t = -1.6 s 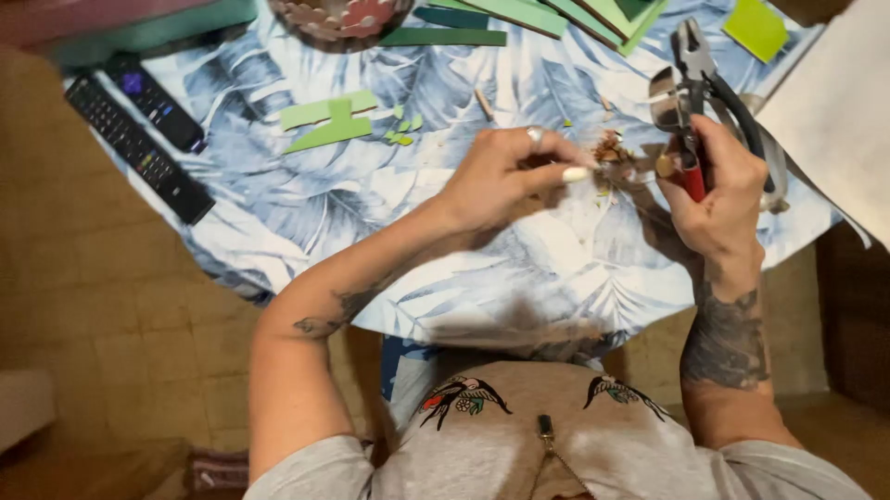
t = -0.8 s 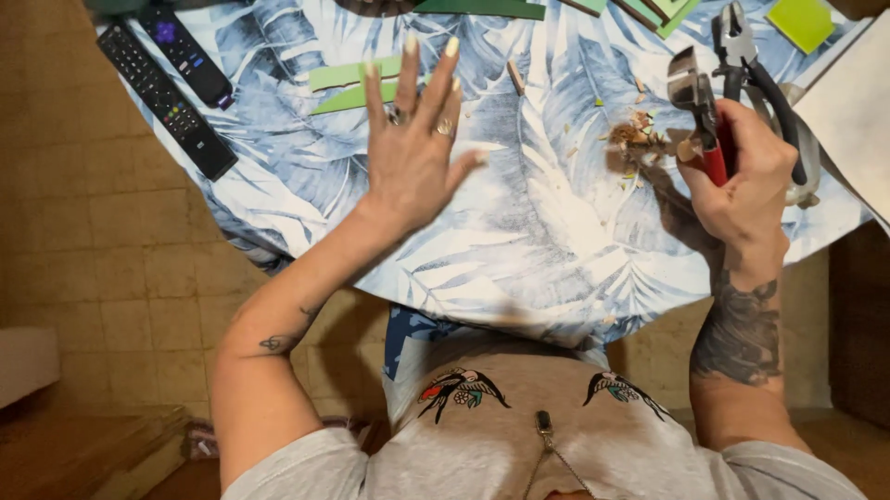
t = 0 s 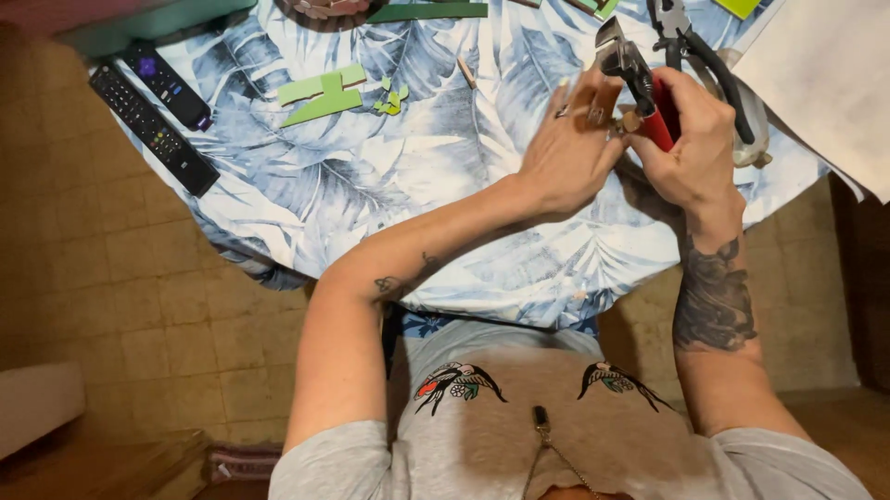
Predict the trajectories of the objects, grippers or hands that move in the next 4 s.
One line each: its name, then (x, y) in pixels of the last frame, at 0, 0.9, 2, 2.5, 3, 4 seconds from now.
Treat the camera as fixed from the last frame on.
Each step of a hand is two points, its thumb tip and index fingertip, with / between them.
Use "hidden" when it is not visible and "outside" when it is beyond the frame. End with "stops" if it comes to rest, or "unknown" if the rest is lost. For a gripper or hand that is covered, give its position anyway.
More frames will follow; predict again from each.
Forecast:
red-handled tile nippers: (641, 90) (606, 28) (563, 80) (563, 82) (566, 87) (569, 79)
small lime green tile piece: (467, 74) (488, 61) (490, 76) (494, 78) (495, 82) (509, 88)
left hand: (625, 137)/(633, 113) (479, 64)/(469, 72) (483, 79)/(494, 76) (483, 77)/(496, 72) (480, 78)/(495, 78) (500, 101)/(512, 66)
right hand: (629, 120)/(645, 79) (624, 70)/(614, 17) (605, 115)/(586, 55) (602, 115)/(587, 58) (607, 120)/(589, 61) (613, 104)/(592, 68)

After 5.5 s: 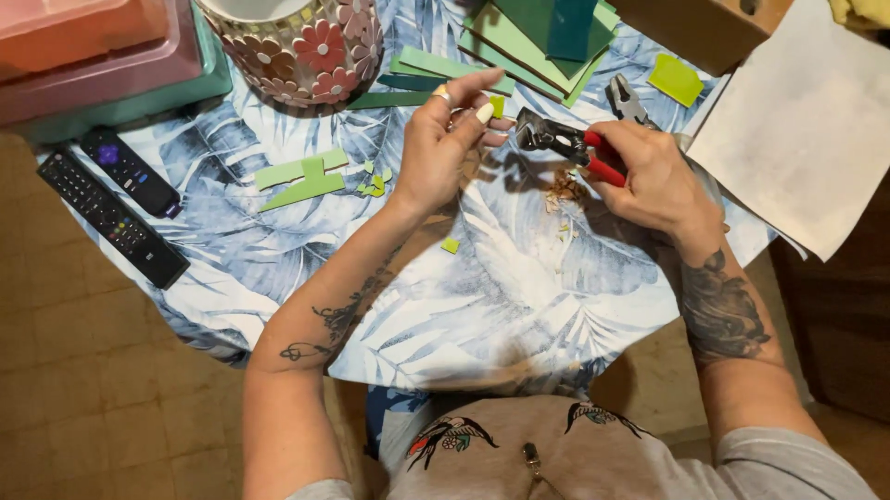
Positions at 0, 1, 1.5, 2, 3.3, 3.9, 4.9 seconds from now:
small lime green tile piece: (496, 106) (520, 120) (523, 125) (524, 126) stops
left hand: (485, 114)/(499, 71) (511, 122)/(511, 112) (514, 126)/(515, 116) stops

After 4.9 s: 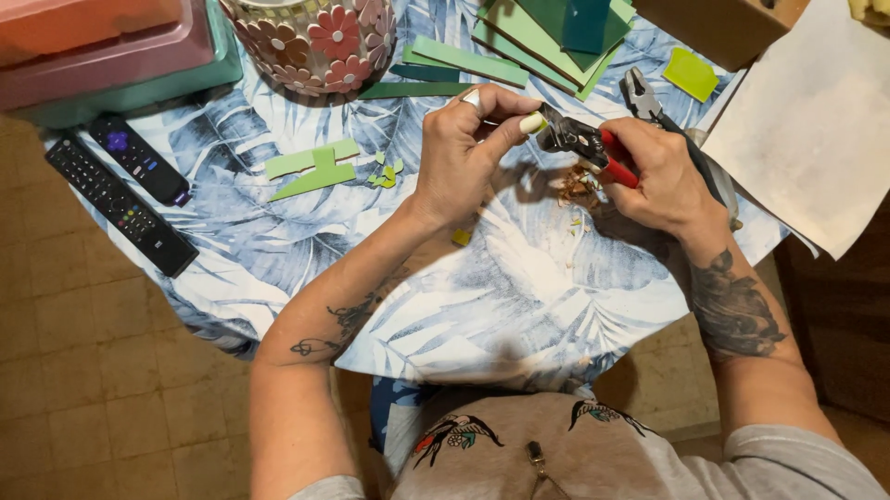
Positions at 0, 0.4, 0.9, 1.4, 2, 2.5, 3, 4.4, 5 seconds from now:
left hand: (530, 119)/(535, 107) (529, 116)/(534, 106) (529, 113)/(523, 111) (525, 118)/(531, 116) (524, 122)/(529, 122) (527, 125)/(516, 141) (515, 121)/(519, 146) stops
right hand: (609, 176)/(603, 141) (609, 171)/(602, 143) (605, 175)/(596, 134) (594, 180)/(590, 132) (598, 184)/(589, 132) (598, 179)/(594, 142) (595, 186)/(585, 137) (599, 181)/(590, 143) (599, 187)/(590, 151)

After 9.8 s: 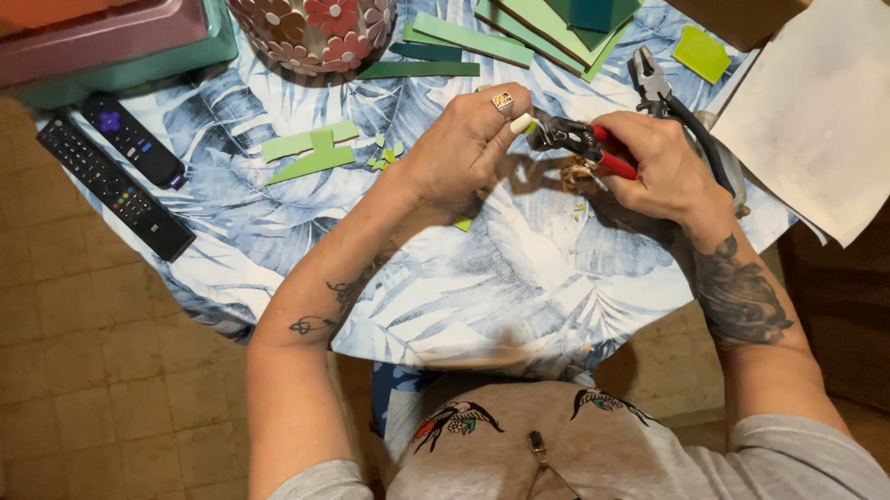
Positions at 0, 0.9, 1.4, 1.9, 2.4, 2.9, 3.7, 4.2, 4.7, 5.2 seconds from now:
left hand: (526, 116)/(507, 135) (509, 129)/(514, 133) (524, 102)/(507, 123) (522, 102)/(511, 120) (522, 105)/(516, 121) (523, 105)/(517, 122) (522, 116)/(509, 129) stops

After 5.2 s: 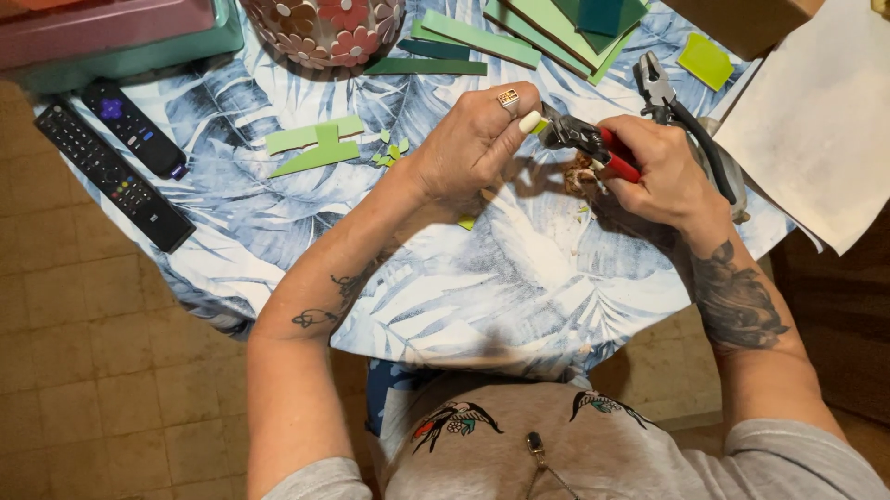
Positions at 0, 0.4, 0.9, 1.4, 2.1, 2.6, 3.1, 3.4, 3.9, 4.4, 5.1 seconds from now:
left hand: (532, 118)/(522, 134) (533, 119)/(510, 132) (531, 109)/(515, 123) (531, 103)/(509, 120) (536, 107)/(515, 118) (535, 112)/(514, 119) (535, 112)/(521, 110) (535, 108)/(520, 111) (538, 113)/(524, 110) (538, 113)/(523, 116) (539, 110)/(529, 126)
right hand: (615, 175)/(599, 138) (609, 170)/(601, 127) (600, 178)/(589, 131) (609, 173)/(599, 125) (600, 177)/(588, 127) (597, 176)/(588, 127) (599, 177)/(590, 127) (599, 177)/(589, 130) (600, 176)/(590, 130) (603, 173)/(588, 131) (610, 170)/(600, 126)

